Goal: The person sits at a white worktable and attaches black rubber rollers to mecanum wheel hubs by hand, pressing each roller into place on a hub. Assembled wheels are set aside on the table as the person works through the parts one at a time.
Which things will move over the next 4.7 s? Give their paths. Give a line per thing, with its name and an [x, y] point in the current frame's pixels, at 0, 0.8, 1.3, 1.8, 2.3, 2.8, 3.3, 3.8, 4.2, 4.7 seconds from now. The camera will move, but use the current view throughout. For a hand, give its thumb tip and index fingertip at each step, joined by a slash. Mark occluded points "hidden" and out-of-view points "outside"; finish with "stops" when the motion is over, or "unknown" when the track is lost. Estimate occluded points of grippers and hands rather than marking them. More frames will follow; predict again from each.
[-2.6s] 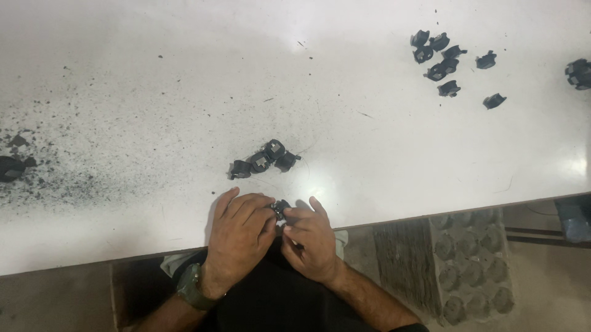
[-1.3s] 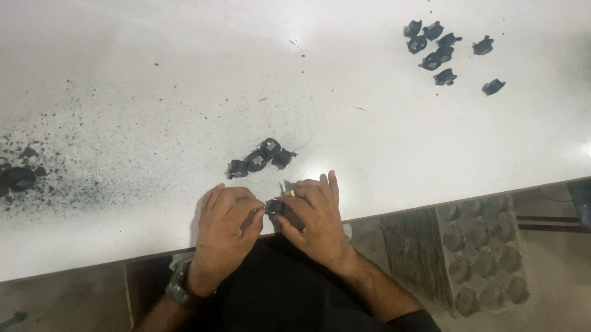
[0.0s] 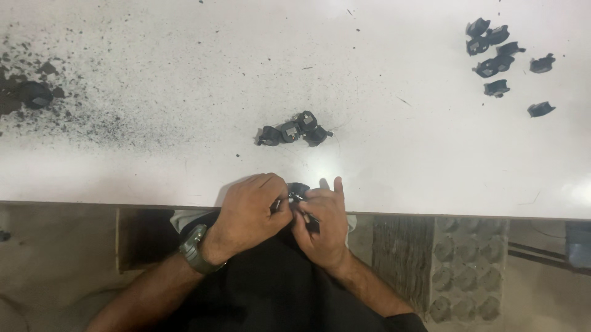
black plastic roller part: [296, 192] [337, 163] [349, 154] stops
black plastic roller part: [269, 136] [269, 136] [276, 189] [286, 190] [285, 194] [282, 191] stops
small metal snips: [304, 216] [340, 175] [304, 175] [299, 179] [299, 175] [302, 174] [297, 215] [296, 217] [294, 218] [291, 226]
left hand: [285, 199]/[278, 197] [262, 150]/[262, 111] [272, 197]/[275, 181] [281, 206]/[285, 200] [283, 212]/[289, 191] [263, 244]/[253, 226] [272, 206]/[268, 199] [270, 208]/[268, 208] [276, 200]/[273, 198] [268, 201]/[269, 197]
right hand: [298, 210]/[302, 205] [338, 179]/[343, 172] [293, 205]/[297, 183] [283, 205]/[294, 187] [284, 204]/[291, 181] [281, 211]/[296, 184] [292, 213]/[298, 206] [289, 210]/[292, 204] [286, 213]/[290, 206] [283, 216]/[287, 215]

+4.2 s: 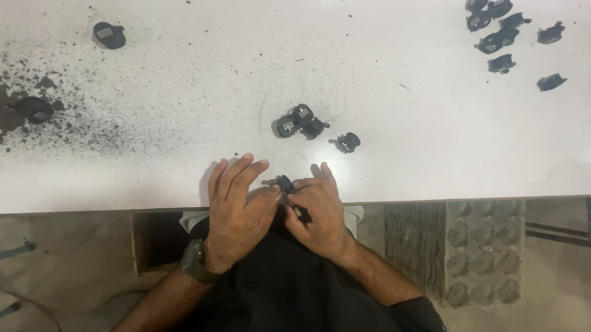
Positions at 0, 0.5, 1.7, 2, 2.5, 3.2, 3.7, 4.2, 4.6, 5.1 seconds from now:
black plastic roller part: [283, 185] [281, 184] [280, 190] [281, 189] [280, 194] [284, 193] [315, 181] [357, 126] stops
black plastic roller part: [314, 127] [314, 127] [314, 127] [314, 127] [314, 127] [314, 127] [314, 127] [306, 148] [290, 184] [289, 183]
small metal snips: [296, 210] [295, 218] [297, 175] [298, 175] [296, 176] [298, 216] [328, 209] [358, 168] [303, 167] [304, 207]
left hand: [278, 194]/[274, 192] [270, 195]/[270, 192] [265, 196]/[266, 189] [268, 201]/[265, 201] [264, 202]/[260, 197] [272, 205]/[266, 203] [303, 198]/[299, 194] [299, 157]/[305, 139] [274, 196]/[286, 178] [277, 194]/[276, 187]
right hand: [289, 206]/[292, 199] [287, 209]/[289, 207] [285, 202]/[289, 182] [285, 203]/[290, 185] [287, 208]/[290, 186] [293, 212]/[292, 205] [318, 199]/[319, 190] [356, 183]/[349, 173] [290, 196]/[295, 173] [298, 204]/[299, 194]

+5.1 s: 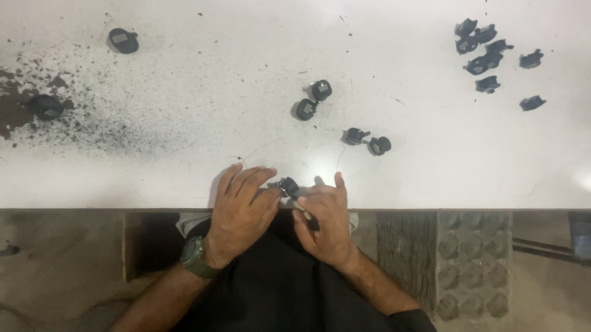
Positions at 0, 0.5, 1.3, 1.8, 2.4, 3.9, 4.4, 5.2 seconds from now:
black plastic roller part: [289, 188] [285, 188] [282, 188] [283, 188] [280, 187] [279, 197] [277, 195] [274, 192]
small metal snips: [303, 211] [297, 213] [294, 219] [294, 216] [298, 171] [305, 193] [293, 220] [288, 216]
left hand: [278, 199]/[277, 191] [275, 199]/[274, 195] [272, 198]/[272, 193] [272, 199]/[271, 196] [268, 197]/[264, 184] [267, 204]/[260, 199] [267, 206]/[264, 199] [262, 204]/[259, 201]
right hand: [297, 209]/[299, 199] [289, 209]/[291, 200] [287, 211]/[289, 209] [285, 205]/[286, 202] [283, 202]/[288, 178] [297, 209]/[295, 198] [285, 218]/[287, 209] [279, 213]/[281, 204]

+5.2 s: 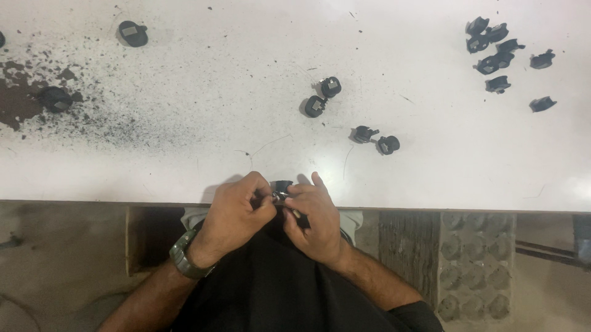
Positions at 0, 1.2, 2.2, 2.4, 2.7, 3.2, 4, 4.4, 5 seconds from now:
black plastic roller part: [282, 189] [371, 149] stops
black plastic roller part: [314, 106] [305, 178] [299, 184] [300, 185] [297, 184] [297, 185] [295, 184] [293, 183] [279, 194]
small metal snips: [295, 213] [320, 167] [319, 191] [309, 208] [308, 208] [307, 209] [306, 214] [304, 200] [300, 179]
left hand: [269, 200]/[267, 197] [317, 185]/[300, 169] [289, 194]/[288, 187] [288, 195]/[288, 188] [287, 197]/[288, 190] [285, 192]/[283, 186] [284, 193]/[286, 185] [279, 190]/[277, 183] [268, 196]/[268, 188]
right hand: [286, 210]/[289, 201] [307, 195]/[316, 173] [310, 202]/[316, 198] [302, 205]/[308, 198] [301, 203]/[305, 196] [301, 203]/[305, 198] [300, 203]/[299, 200] [298, 206]/[294, 200] [282, 206]/[295, 189]

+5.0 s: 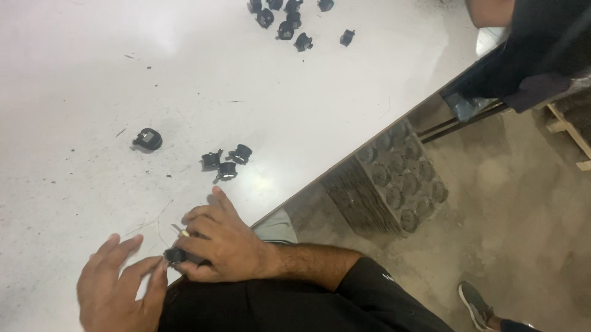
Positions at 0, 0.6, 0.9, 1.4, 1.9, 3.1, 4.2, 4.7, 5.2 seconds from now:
black plastic roller part: [175, 257] [184, 248] [178, 250] [180, 246] [184, 245] [230, 164] stops
black plastic roller part: [149, 139] [149, 139] [149, 139] [149, 139] [149, 139] [161, 148] [179, 234] stops
small metal snips: [182, 231] [191, 224] [191, 222] [189, 218] [211, 258] [248, 176] [202, 225] [205, 250] [204, 255]
left hand: [163, 268]/[156, 263] [176, 256]/[170, 251] [165, 262]/[160, 259] [165, 257]/[161, 261] [181, 257]/[173, 261] [172, 150]/[165, 144] [179, 250]/[170, 247] [178, 252]/[170, 249] [176, 254]/[170, 252]
right hand: [181, 269]/[182, 245] [196, 256]/[189, 237] [197, 254]/[188, 236] [199, 250]/[189, 232] [206, 258]/[199, 254] [244, 176]/[238, 168] [206, 241]/[198, 233] [198, 249]/[190, 243] [195, 254]/[189, 249]

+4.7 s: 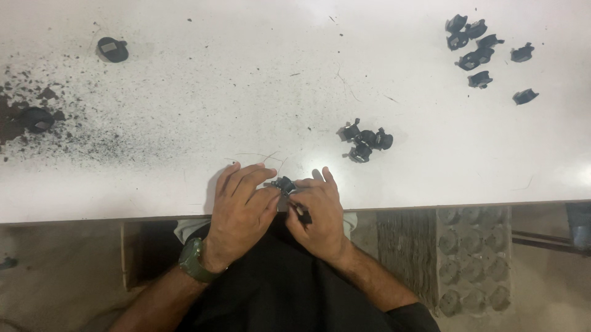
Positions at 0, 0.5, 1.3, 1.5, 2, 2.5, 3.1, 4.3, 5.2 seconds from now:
black plastic roller part: [284, 185] [284, 188] [281, 187] [279, 187] [278, 186] [279, 185] [287, 201] [282, 193] [282, 195]
small metal snips: [298, 210] [295, 214] [293, 217] [291, 214] [290, 212] [295, 170] [294, 180] stops
left hand: [278, 198]/[276, 192] [278, 199]/[276, 194] [272, 198]/[271, 190] [272, 196]/[272, 188] [271, 195]/[271, 191] [269, 193]/[276, 167] [261, 204]/[258, 201] [260, 209]/[256, 200] [269, 203]/[270, 197]
right hand: [291, 206]/[294, 197] [287, 208]/[289, 201] [285, 206]/[287, 205] [285, 206]/[284, 203] [281, 205]/[280, 202] [282, 199]/[289, 175] [291, 211]/[288, 191] stops

